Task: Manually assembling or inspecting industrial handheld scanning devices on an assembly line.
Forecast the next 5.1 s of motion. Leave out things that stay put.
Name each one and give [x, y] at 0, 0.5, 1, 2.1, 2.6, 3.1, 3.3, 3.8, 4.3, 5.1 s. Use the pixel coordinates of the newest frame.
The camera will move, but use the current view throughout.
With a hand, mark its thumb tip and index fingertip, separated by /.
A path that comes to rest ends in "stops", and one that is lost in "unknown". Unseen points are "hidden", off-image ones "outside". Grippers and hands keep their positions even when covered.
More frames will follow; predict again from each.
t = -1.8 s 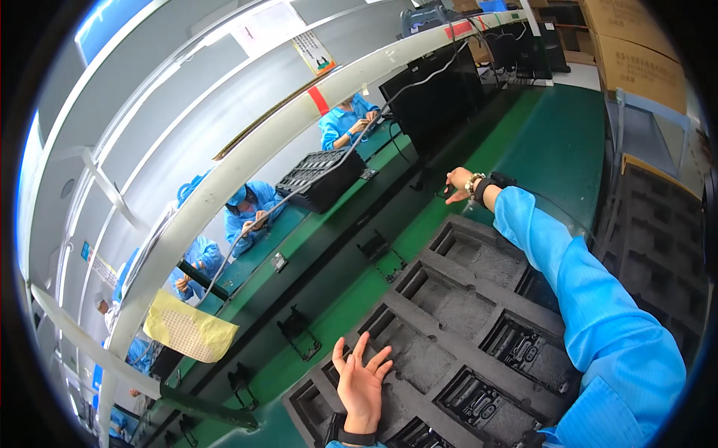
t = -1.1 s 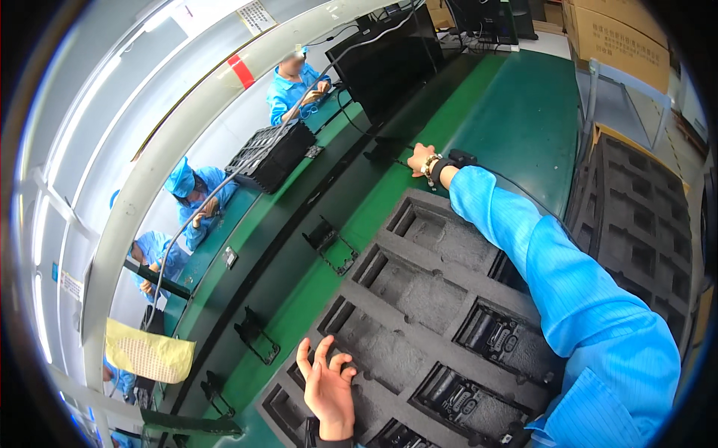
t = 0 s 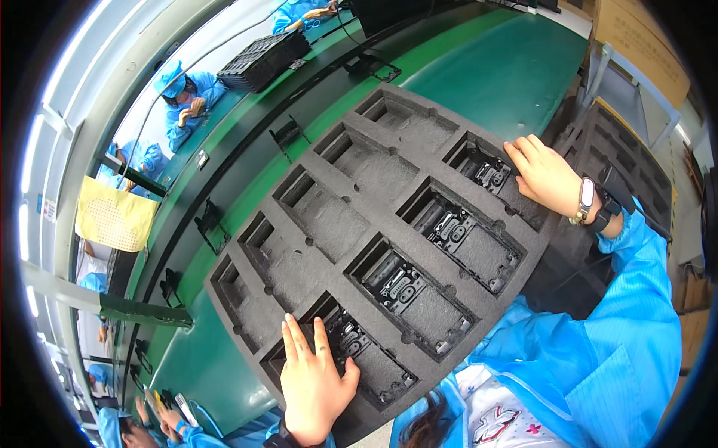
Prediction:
black scanner housing: [491, 177] [504, 177] [400, 95] [294, 174] [291, 174] [295, 174] [296, 174] [297, 174] [293, 174] [287, 162]
black scanner housing: [365, 353] [344, 355] [231, 205] [259, 214] stops
left hand: [348, 362]/[313, 320] [328, 352]/[322, 318] [222, 245]/[196, 175] [226, 221]/[255, 193] [230, 214]/[262, 187] [229, 212]/[263, 181] [230, 212]/[263, 181] [229, 222]/[260, 191] [225, 223]/[253, 192] [239, 216]/[254, 193]
right hand: [524, 175]/[512, 147] [513, 156]/[510, 143] [404, 91]/[381, 74] [288, 154]/[276, 161] [295, 135]/[277, 163] [303, 131]/[284, 156] [303, 130]/[284, 155] [297, 139]/[280, 162] [293, 142]/[271, 166] [284, 150]/[290, 168]

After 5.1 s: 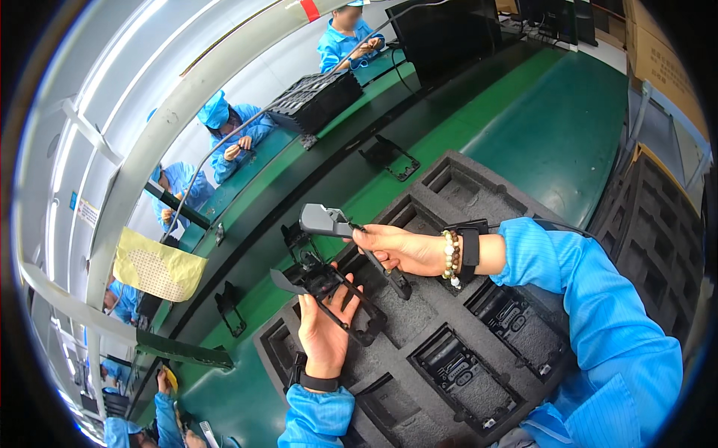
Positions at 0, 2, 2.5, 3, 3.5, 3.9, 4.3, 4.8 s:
black scanner housing: [355, 241] [356, 223] [353, 225] [354, 225] [377, 222] [368, 239] [363, 237] [356, 280]
black scanner housing: [329, 291] [313, 283] [312, 282] [315, 281] [328, 281] [328, 281] [337, 276] [305, 315]
left hand: [302, 293]/[316, 265] [296, 293]/[303, 290] [297, 294]/[301, 288] [292, 295]/[306, 270] [315, 290]/[308, 271] [334, 293]/[311, 278] [331, 293]/[316, 277] [338, 335]/[299, 279]
right hand: [354, 233]/[357, 246] [368, 210]/[357, 217] [367, 213]/[355, 215] [369, 210]/[359, 211] [368, 209]/[354, 241] [358, 225]/[351, 259] [355, 241]/[346, 255] [375, 299]/[334, 245]

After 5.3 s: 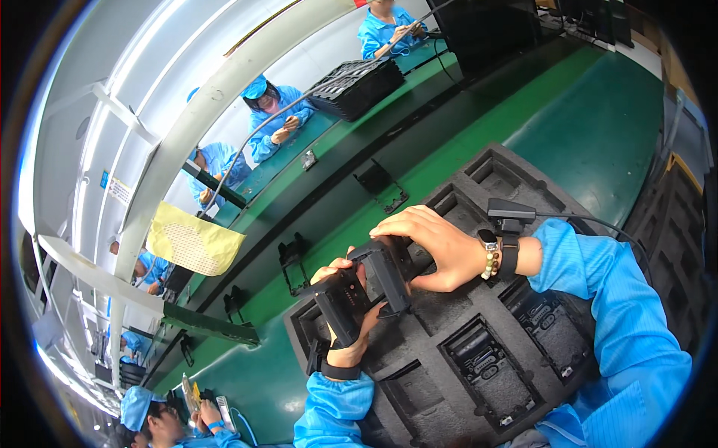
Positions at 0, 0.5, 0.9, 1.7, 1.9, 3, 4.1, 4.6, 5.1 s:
black scanner housing: [393, 269] [391, 212] [387, 209] [420, 151] [445, 128] [444, 141] [416, 166] stops
black scanner housing: [343, 305] [355, 288] [361, 288] [369, 289] [370, 290] [366, 294] [331, 287] [353, 178] [489, 102]
left hand: [391, 309]/[339, 271] [313, 281]/[356, 259] [308, 278]/[370, 257] [322, 269]/[380, 258] [325, 269]/[383, 258] [316, 276]/[376, 265] [303, 288]/[326, 269] [312, 280]/[326, 265] [330, 275]/[352, 265]
right hand: [415, 279]/[379, 233] [398, 241]/[385, 200] [398, 237]/[393, 212] [413, 136]/[413, 148] [438, 112]/[440, 124] [460, 142]/[457, 142] [357, 247]/[348, 235] [378, 153]/[382, 162] [501, 99]/[499, 109]

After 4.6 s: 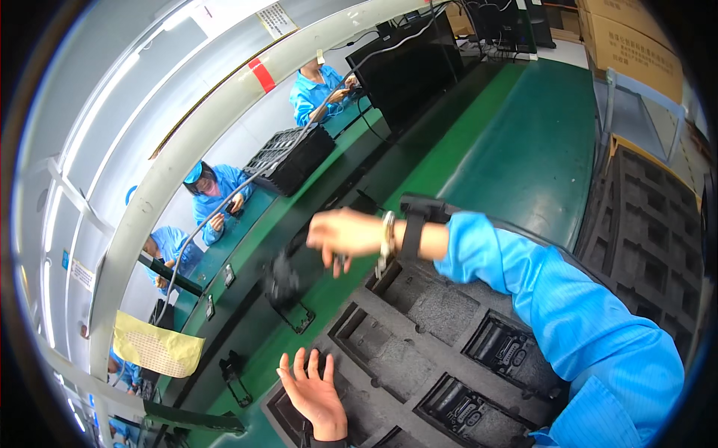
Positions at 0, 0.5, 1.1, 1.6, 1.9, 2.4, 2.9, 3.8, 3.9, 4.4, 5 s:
black scanner housing: [287, 278] [412, 160] [407, 164] [399, 165] [401, 185] stops
black scanner housing: [512, 355] [512, 355] [512, 355] [512, 355] [512, 355] [512, 355] [512, 355] [453, 264] [419, 254] [356, 285] [355, 307]
black scanner housing: [468, 413] [468, 413] [468, 413] [468, 413] [468, 413] [468, 413] [468, 413] [313, 367] [326, 359] [326, 351] [325, 362]
left hand: [276, 373]/[287, 354] [291, 365]/[310, 351] [296, 365]/[312, 353] [296, 363]/[313, 351] [301, 357]/[319, 346] [311, 356]/[327, 352] outside/[470, 437] [309, 364]/[297, 353] [313, 354]/[299, 345] [313, 361]/[309, 358] [300, 368]/[317, 339]
right hand: [311, 238]/[318, 246] [429, 146]/[429, 157] [420, 156]/[419, 159] [416, 167]/[419, 160] [421, 160]/[427, 153] [402, 298]/[398, 272] [540, 350]/[525, 317] [460, 258]/[436, 238] [424, 255]/[402, 237] [363, 294]/[336, 265] [359, 314]/[336, 292]

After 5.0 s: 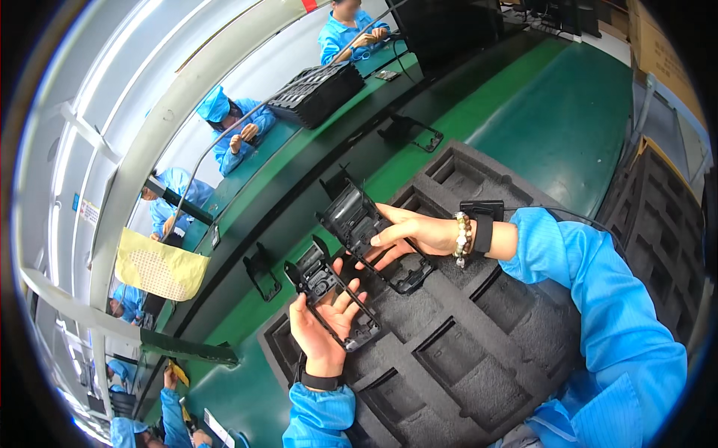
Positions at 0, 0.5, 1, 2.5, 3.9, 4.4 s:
black scanner housing: [370, 235] [370, 238] [369, 239] [377, 214] [377, 232] [376, 230]
left hand: [304, 294]/[326, 265] [292, 287]/[330, 257] [290, 288]/[334, 259] [298, 288]/[334, 262] [309, 286]/[335, 280] [309, 286]/[332, 281]
right hand: [375, 240]/[353, 217] [372, 209]/[346, 230] [374, 207]/[347, 231] [379, 190]/[380, 209] [370, 233]/[369, 231] [370, 230]/[374, 232]

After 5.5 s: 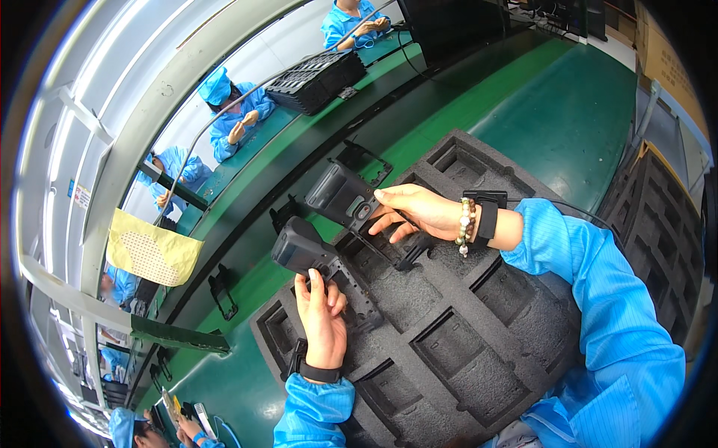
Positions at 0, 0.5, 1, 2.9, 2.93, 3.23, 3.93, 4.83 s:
left hand: [314, 272]/[312, 269] [313, 271]/[312, 263] [306, 271]/[316, 265] [297, 273]/[305, 260] [297, 273]/[306, 259] [296, 273]/[305, 260] [298, 272]/[310, 260] [305, 270]/[317, 265]

